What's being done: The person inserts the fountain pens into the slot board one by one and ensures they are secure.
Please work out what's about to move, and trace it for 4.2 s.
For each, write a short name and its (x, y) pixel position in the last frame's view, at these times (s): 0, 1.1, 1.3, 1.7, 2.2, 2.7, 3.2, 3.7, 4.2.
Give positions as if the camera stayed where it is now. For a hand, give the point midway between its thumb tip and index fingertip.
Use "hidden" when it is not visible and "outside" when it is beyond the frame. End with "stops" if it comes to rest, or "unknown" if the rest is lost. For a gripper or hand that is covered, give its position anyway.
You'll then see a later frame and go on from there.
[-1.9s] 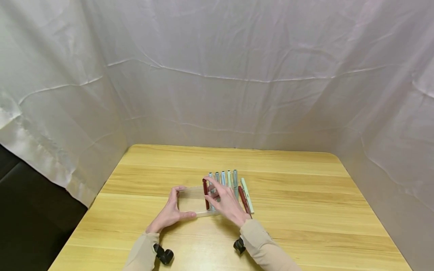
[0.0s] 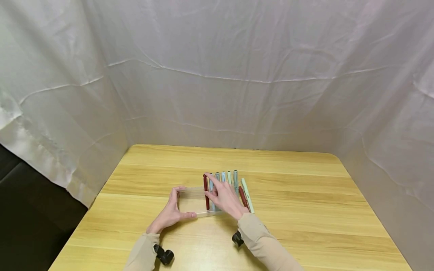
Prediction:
pale green fountain pen: (248, 196) (248, 196) (248, 196) (248, 196) (253, 202) (256, 203) (256, 205) (256, 206) (255, 202)
right hand: (206, 183) (244, 178) (251, 182) (251, 188) (255, 192) (254, 191) (253, 192) (255, 193) (253, 188)

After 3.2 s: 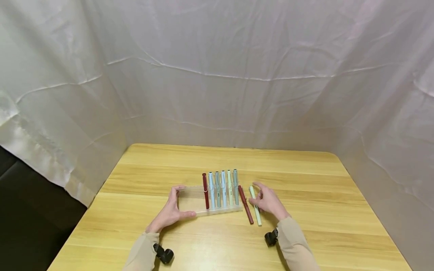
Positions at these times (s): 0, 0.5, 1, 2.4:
pale green fountain pen: (256, 205) (256, 207) (255, 203) (238, 189)
right hand: (253, 191) (254, 192) (253, 187) (237, 176)

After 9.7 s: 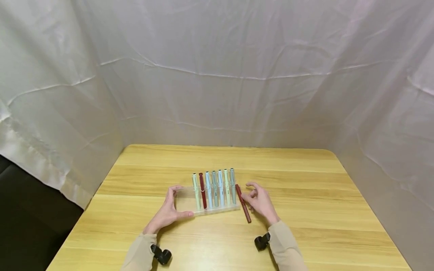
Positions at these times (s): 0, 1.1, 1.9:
right hand: (245, 190) (245, 201) (247, 191)

